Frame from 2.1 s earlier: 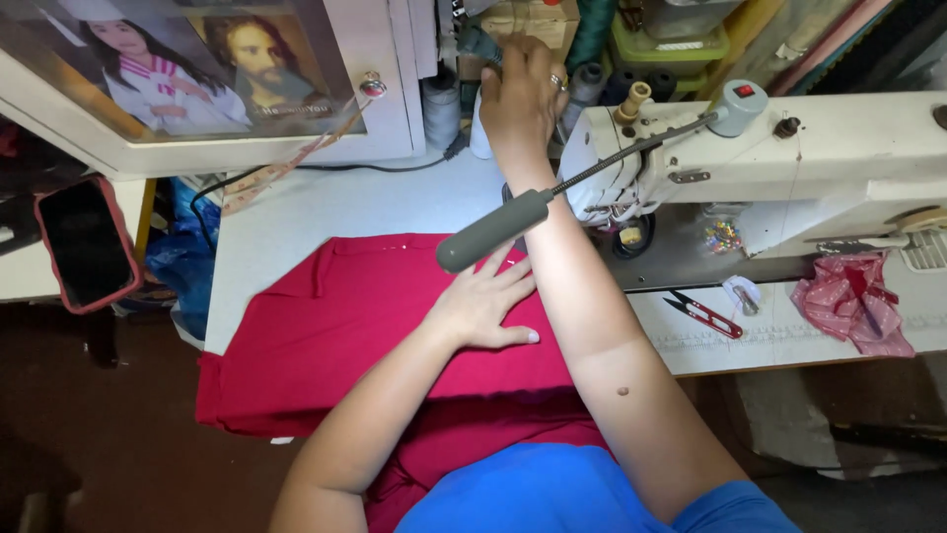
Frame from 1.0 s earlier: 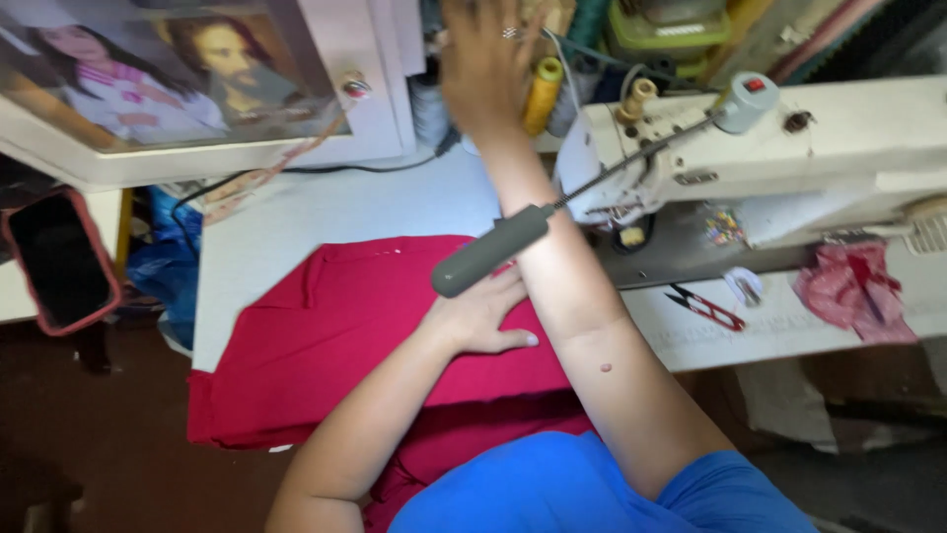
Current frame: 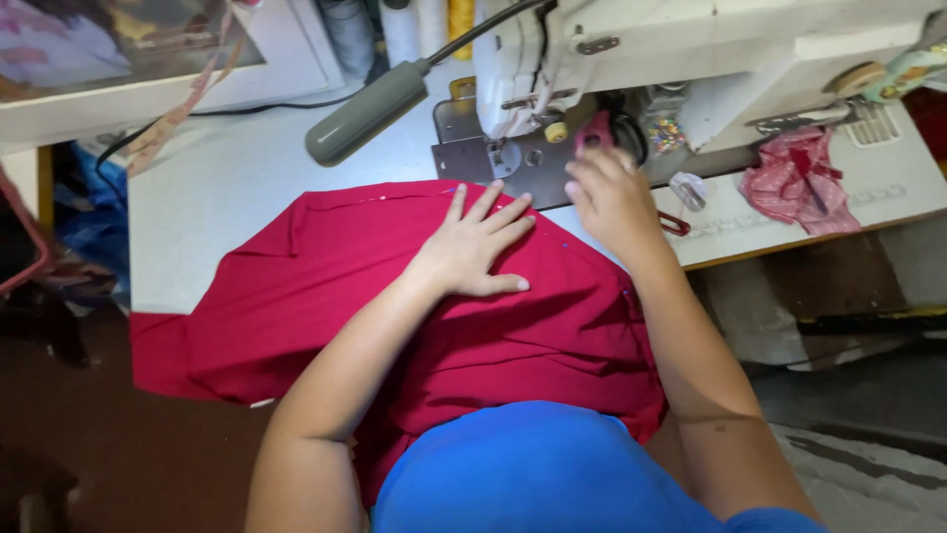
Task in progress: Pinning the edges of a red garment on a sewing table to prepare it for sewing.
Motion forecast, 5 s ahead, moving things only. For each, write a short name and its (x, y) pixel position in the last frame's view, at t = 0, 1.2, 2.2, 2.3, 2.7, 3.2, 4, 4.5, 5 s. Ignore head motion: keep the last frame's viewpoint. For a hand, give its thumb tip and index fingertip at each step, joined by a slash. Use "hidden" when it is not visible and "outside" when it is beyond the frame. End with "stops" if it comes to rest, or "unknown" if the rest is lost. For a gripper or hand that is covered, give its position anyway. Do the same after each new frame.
red garment: (422, 311) (402, 302) (404, 314) (401, 313) (389, 299) (388, 302) (409, 296) stops
left hand: (526, 288)/(530, 222) (391, 221)/(376, 175) (445, 248)/(436, 200) (440, 243)/(431, 196) (411, 219)/(400, 177) (397, 210)/(385, 164) (387, 209)/(376, 166) (373, 214)/(370, 165) (372, 219)/(364, 166)
right hand: (570, 184)/(566, 164) (545, 221)/(533, 206) (559, 232)/(545, 219) (600, 250)/(598, 240) (558, 329)/(568, 318) (571, 313)/(568, 300) (528, 178)/(514, 168) (428, 186)/(424, 179) (412, 195)/(400, 173)

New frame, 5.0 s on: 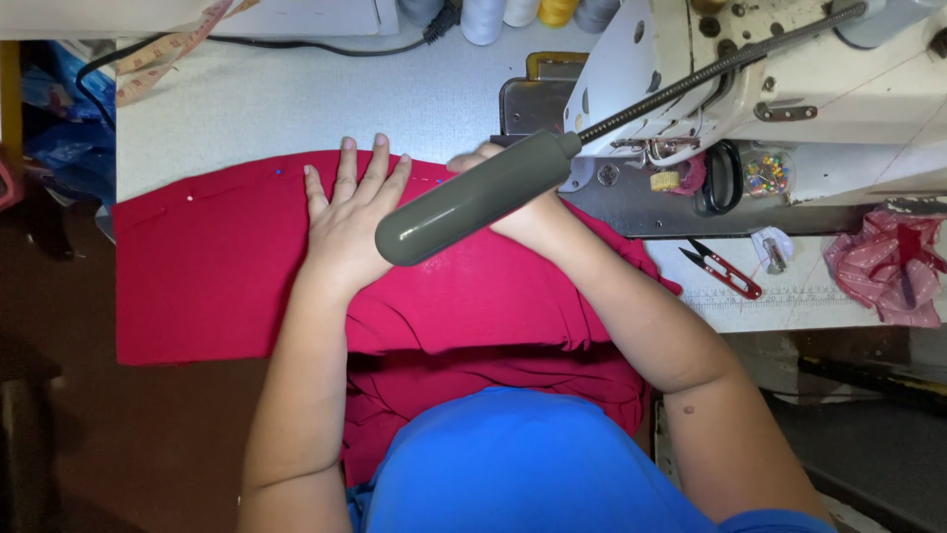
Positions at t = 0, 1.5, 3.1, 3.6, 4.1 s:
red garment: (422, 296) (446, 314) (406, 347) (373, 402) (376, 494)
left hand: (410, 227)/(410, 158) (496, 262)/(502, 204) unknown
right hand: (459, 200)/(449, 169) (553, 209)/(540, 210) (647, 382)/(640, 367) (465, 317)/(472, 306) (518, 377)/(492, 350)

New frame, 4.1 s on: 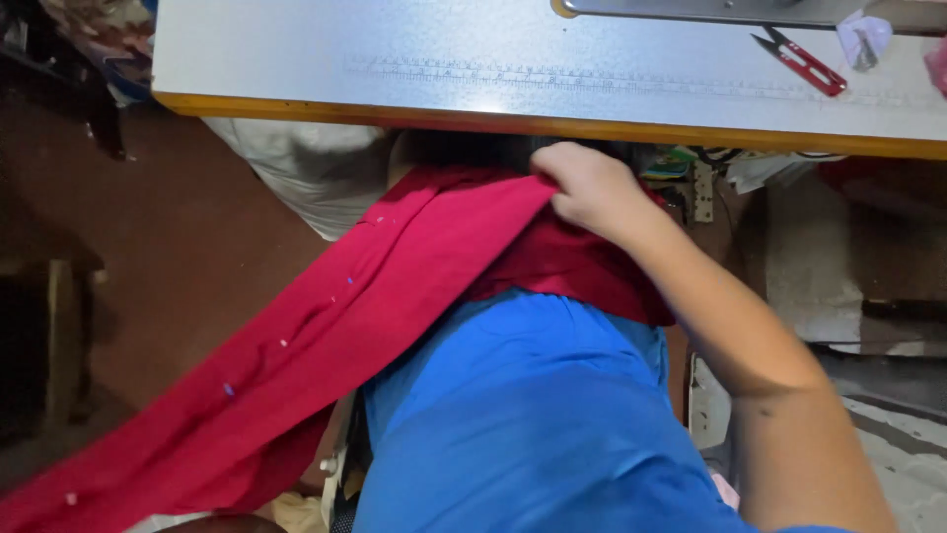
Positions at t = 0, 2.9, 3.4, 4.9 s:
red garment: (400, 289) (528, 219) (551, 266) (567, 286)
left hand: outside (66, 31)/(84, 24) (540, 222)/(539, 187) (613, 230)/(609, 214)
right hand: (558, 193)/(532, 164) outside (631, 202)/(651, 174) (621, 230)/(624, 208)

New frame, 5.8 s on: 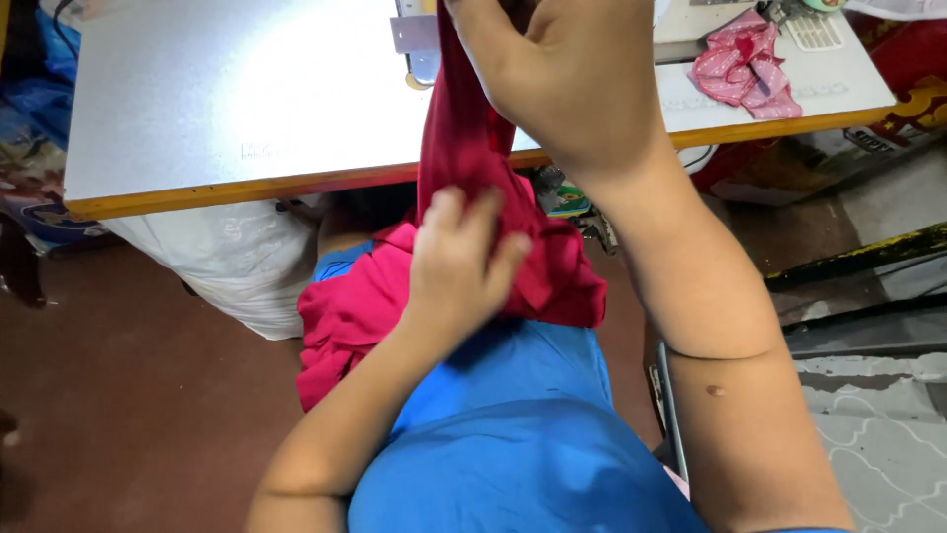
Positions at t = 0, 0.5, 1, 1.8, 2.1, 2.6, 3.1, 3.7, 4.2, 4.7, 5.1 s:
red garment: (459, 237) (460, 230) (464, 235) (449, 267) (449, 282) (434, 266) (413, 276) (398, 293) (381, 283) (396, 288) (402, 286)
left hand: (522, 238)/(496, 196) (494, 178)/(415, 147) (428, 221)/(433, 225) (425, 222)/(416, 187) (457, 228)/(444, 210) (335, 367)/(347, 354) (173, 415)/(188, 398) (180, 461)/(201, 449) (8, 456)/(18, 479) (112, 375)/(108, 346) (66, 400)/(74, 383)

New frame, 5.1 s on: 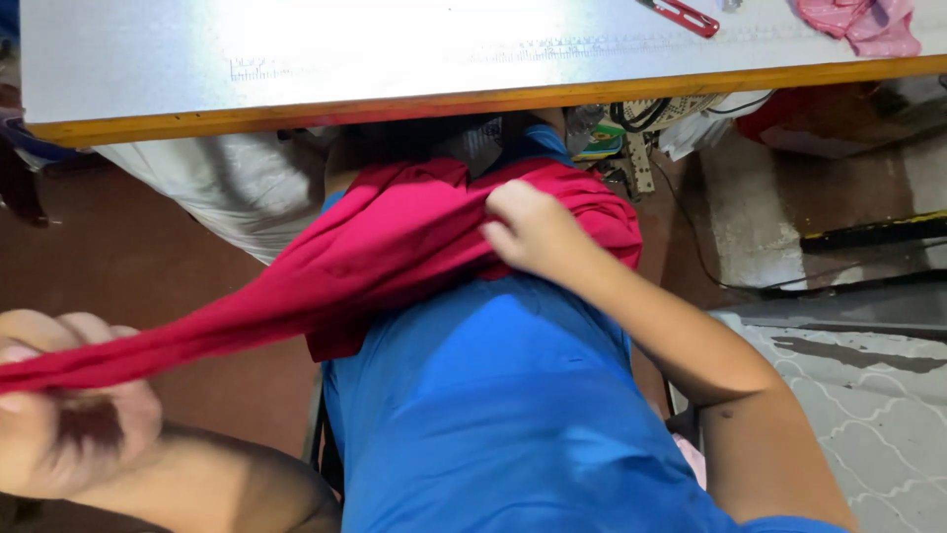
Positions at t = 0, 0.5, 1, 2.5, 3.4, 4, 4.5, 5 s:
left hand: (26, 381)/(35, 361) (176, 265)/(151, 257) (219, 264)/(203, 253) (174, 234)/(160, 231) (173, 238)/(166, 224) (173, 238)/(167, 229) (167, 247)/(163, 233) (173, 233)/(166, 227)
right hand: (488, 226)/(499, 221) (537, 243)/(527, 231) (540, 195)/(532, 204) (558, 229)/(554, 224) (522, 242)/(527, 246) (513, 267)/(507, 256) (527, 277)/(525, 278) (546, 206)/(536, 192)

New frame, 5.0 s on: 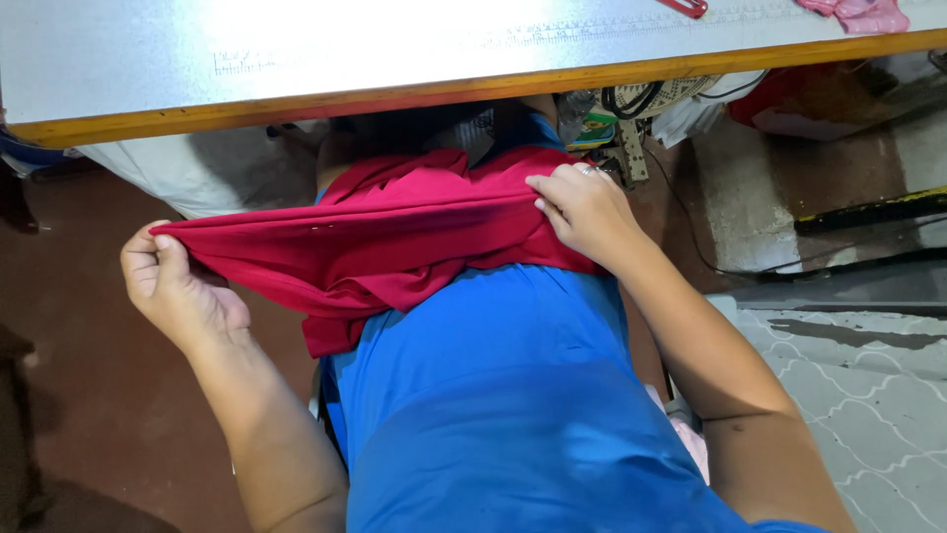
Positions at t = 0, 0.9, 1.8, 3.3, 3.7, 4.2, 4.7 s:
left hand: (167, 236)/(160, 230) (254, 229)/(255, 225) (236, 226)/(236, 227) (248, 221)/(249, 216) (248, 218)/(249, 213) (244, 220)/(242, 217) (257, 219)/(256, 219)
right hand: (542, 198)/(532, 185) (546, 208)/(545, 206) (441, 207)/(453, 202) (343, 198)/(358, 201) (309, 230)/(310, 211) (361, 173)/(364, 181) (484, 209)/(491, 209)

